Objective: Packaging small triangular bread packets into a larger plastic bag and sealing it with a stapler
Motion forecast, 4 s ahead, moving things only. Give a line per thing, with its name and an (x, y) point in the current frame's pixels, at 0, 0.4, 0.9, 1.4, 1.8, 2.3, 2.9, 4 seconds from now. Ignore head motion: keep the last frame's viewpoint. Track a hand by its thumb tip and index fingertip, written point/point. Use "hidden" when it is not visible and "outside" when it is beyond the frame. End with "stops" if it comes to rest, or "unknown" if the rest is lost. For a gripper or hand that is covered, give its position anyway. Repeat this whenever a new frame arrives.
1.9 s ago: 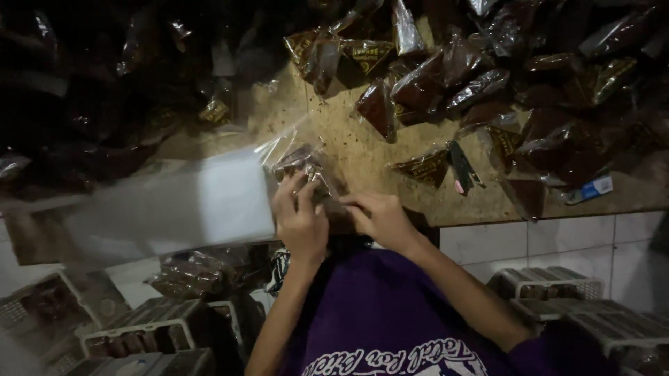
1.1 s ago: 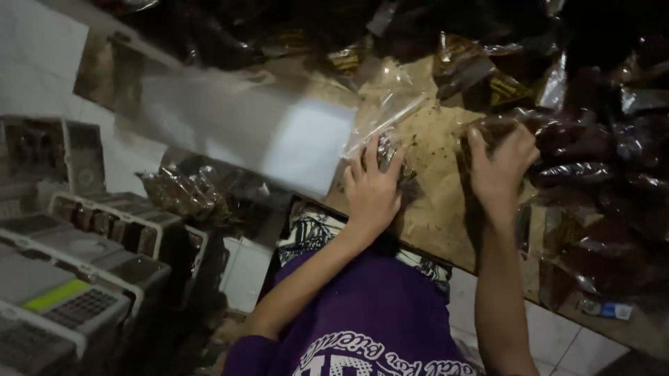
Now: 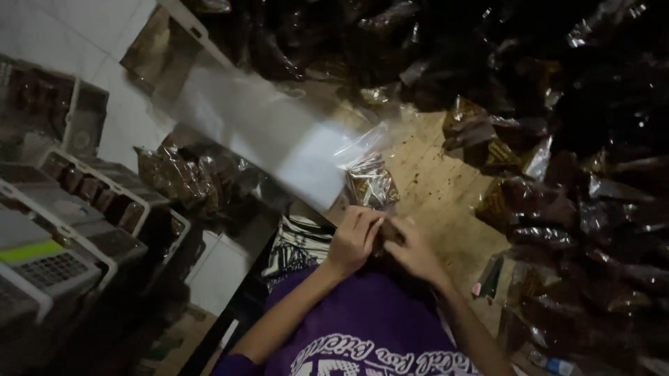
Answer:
clear plastic bag: (368, 180) (358, 186) (350, 190) (365, 195) (365, 195) (366, 179) (370, 180) (377, 159)
triangular bread packet: (385, 230) (379, 200) hidden hidden hidden hidden hidden hidden
triangular bread packet: (470, 141) (470, 141) (470, 141) (468, 146) (450, 178) (448, 195) (437, 212) (395, 197)
triangular bread packet: (376, 96) (376, 96) (376, 96) (370, 107) (396, 106) hidden hidden hidden
left hand: (379, 218)/(381, 215) (385, 221)/(380, 220) (401, 229)/(394, 217) (387, 143)/(393, 124) (401, 133)/(406, 89) (413, 232)/(403, 192) (419, 252)/(414, 205) (392, 213)/(395, 195)
right hand: (386, 249)/(383, 220) (383, 210)/(389, 199) (392, 223)/(394, 210) (464, 132)/(499, 125) (435, 191)/(442, 173) (426, 215)/(458, 195) (420, 224)/(447, 215) (407, 216)/(411, 207)

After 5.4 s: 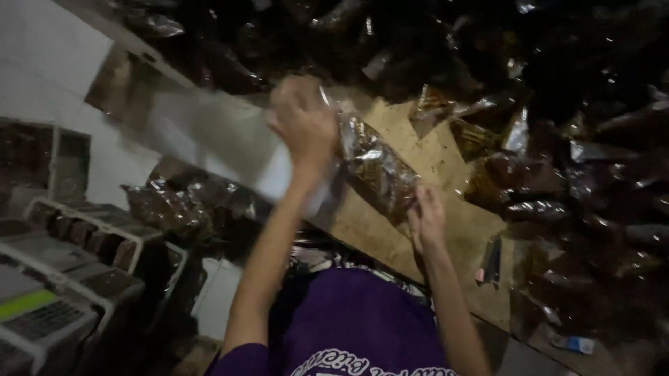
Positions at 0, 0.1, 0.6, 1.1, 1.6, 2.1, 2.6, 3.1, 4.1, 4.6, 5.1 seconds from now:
clear plastic bag: (374, 162) (373, 162) (362, 138) (354, 135) (353, 131) (354, 129) (350, 128) (353, 133) (358, 138) (352, 158) (398, 211)
triangular bread packet: (483, 183) (483, 183) (483, 183) (473, 183) (494, 195) (482, 174) (481, 200) hidden hidden hidden hidden
triangular bread packet: hidden hidden (523, 170) (523, 170) (526, 176) (529, 182) (533, 188) (510, 183) (400, 179) hidden hidden
left hand: (334, 101)/(312, 82) (382, 140)/(361, 113) (402, 165)/(387, 125) (384, 163)/(371, 125) (395, 202)/(394, 186) (401, 203)/(399, 185) (398, 202)/(395, 186) (403, 199)/(399, 191) (403, 201)/(401, 200) (415, 231)/(413, 217) (432, 237)/(437, 182)
right hand: (421, 186)/(414, 184) (423, 179)/(414, 178) (387, 205)/(386, 192) (465, 182)/(495, 177) (482, 184)/(505, 172) (463, 173)/(490, 155) (504, 179)/(526, 182) (484, 190)/(524, 178) (403, 181)/(403, 176) (397, 212)/(398, 205) (461, 222)/(443, 214)

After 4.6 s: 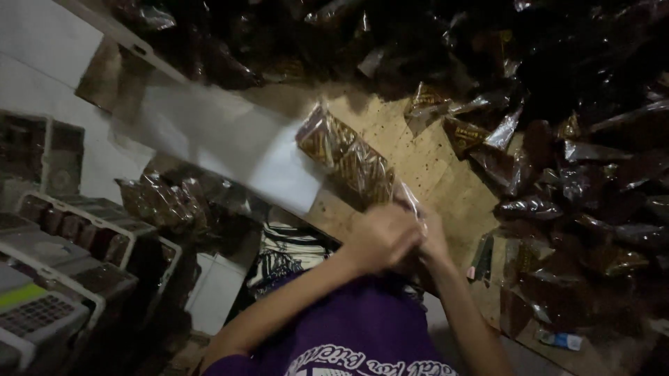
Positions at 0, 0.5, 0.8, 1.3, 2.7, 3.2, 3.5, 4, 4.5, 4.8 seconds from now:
clear plastic bag: (355, 162) (404, 215) (410, 226) (421, 222) (376, 222) (374, 230) (388, 230) (370, 219) (377, 227) (379, 229)
small stapler: (482, 258) (482, 258) (482, 258) (482, 258) (482, 258) (482, 258) (483, 254) (485, 250) (442, 247) (439, 243)
left hand: (418, 235)/(417, 221) (437, 240)/(443, 187) (426, 240)/(425, 211) (422, 234)/(422, 223) (384, 242)/(381, 231) (374, 233)/(369, 239) (401, 251)/(393, 227) (391, 229)/(385, 229) (392, 242)/(387, 230) (401, 254)/(396, 244)
right hand: (400, 216)/(400, 210) (466, 225)/(448, 218) (480, 264)/(529, 175) (494, 231)/(497, 226) (407, 244)/(399, 212) (390, 252)/(387, 256) (425, 206)/(405, 217) (478, 248)/(492, 247) (461, 265)/(436, 233) (457, 270)/(427, 245)

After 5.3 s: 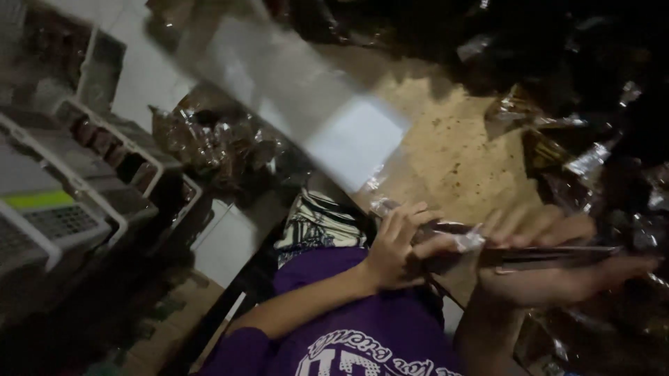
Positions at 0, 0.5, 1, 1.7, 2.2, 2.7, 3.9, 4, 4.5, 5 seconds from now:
clear plastic bag: (429, 232) (159, 135) (164, 139) hidden hidden hidden hidden hidden hidden hidden
small stapler: (544, 256) (499, 199) (496, 215) (496, 215) (496, 215) (496, 215) (496, 215) (496, 215) (496, 215) (511, 212)
clear plastic bag: hidden (302, 113) (305, 123) (300, 142) (308, 121) (319, 127) (299, 123) stops
triangular bread packet: hidden hidden hidden hidden hidden (430, 154) (419, 217) (420, 223) (431, 229) (434, 224)
left hand: (444, 257)/(451, 234) (239, 156)/(165, 141) (397, 192)/(390, 155) (365, 198)/(355, 187) (417, 201)/(386, 170) (397, 211)/(383, 201) (431, 249)/(432, 227) (421, 247)/(421, 235) (406, 219)/(405, 216) (417, 209)/(410, 206)
right hand: (634, 271)/(526, 244) (495, 198)/(504, 198) (605, 145)/(597, 158) (501, 10)/(550, 1) (510, 125)/(534, 83) (414, 169)/(425, 140) (447, 248)/(442, 235) (429, 246)/(431, 238) (409, 228)/(411, 210) (489, 211)/(517, 199)

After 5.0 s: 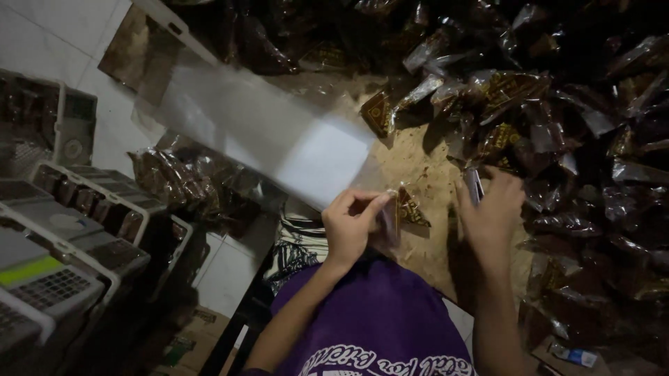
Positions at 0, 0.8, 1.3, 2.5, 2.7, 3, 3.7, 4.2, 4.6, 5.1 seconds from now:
small stapler: (474, 186) (426, 186) (471, 170) (492, 183) stops
clear plastic bag: (272, 136) (272, 136) (272, 136) (266, 138) (286, 141) (281, 149) (292, 155) (284, 147) (298, 151) (296, 147)
triangular bread packet: (406, 209) (399, 209) (403, 211) (392, 157) (380, 163) (362, 173) (420, 194) (412, 199) (391, 202) (377, 185)
left hand: (388, 197)/(381, 196) (394, 202)/(390, 204) (385, 191)/(382, 194) (382, 229)/(361, 219) (369, 233)/(354, 237) (344, 203)/(336, 209) (377, 196)/(366, 186) (366, 205)/(364, 199) (378, 212)/(375, 211) (393, 212)/(386, 209)
right hand: (456, 189)/(479, 174) (421, 168)/(399, 190) (448, 177)/(461, 156) (387, 147)/(407, 139) (357, 170)/(399, 145) (351, 186)/(369, 151) (407, 194)/(444, 176) (404, 221)/(421, 194) (402, 207)/(397, 197) (389, 196)/(387, 179)

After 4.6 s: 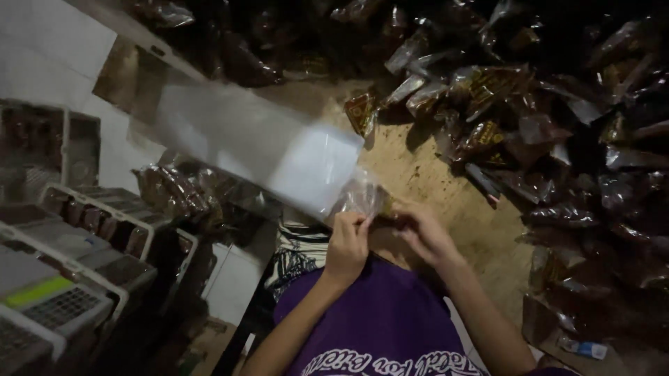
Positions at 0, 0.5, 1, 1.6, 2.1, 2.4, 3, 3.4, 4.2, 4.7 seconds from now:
clear plastic bag: (287, 162) (286, 158) (292, 160) (293, 160) (288, 159) (297, 164) (292, 156) (304, 159) (316, 165) (316, 165)
triangular bread packet: (385, 207) (368, 191) (367, 194) (376, 194) (367, 191) (368, 193) (351, 188) (361, 167) (376, 161) hidden
triangular bread packet: (361, 113) (361, 113) (352, 104) (353, 112) (353, 112) (353, 112) (353, 112) (353, 112) (353, 112) (372, 105)
triangular bread packet: (482, 137) (482, 137) (467, 138) (444, 142) (421, 182) (412, 207) (386, 206) hidden hidden hidden
left hand: (367, 218)/(365, 217) (382, 217)/(376, 215) (365, 127)/(350, 97) (406, 189)/(382, 150) (376, 201)/(363, 163) (401, 217)/(380, 176) (381, 212)/(380, 184) (378, 188)/(375, 193) (401, 183)/(401, 159) (414, 115)/(399, 92)
right hand: (394, 212)/(390, 202) (379, 202)/(377, 185) (445, 152)/(469, 133) (437, 155)/(446, 147) (408, 203)/(423, 174) (395, 222)/(411, 195) (386, 210)/(387, 191) (401, 216)/(404, 213) (395, 204)/(397, 184) (455, 95)/(498, 81)

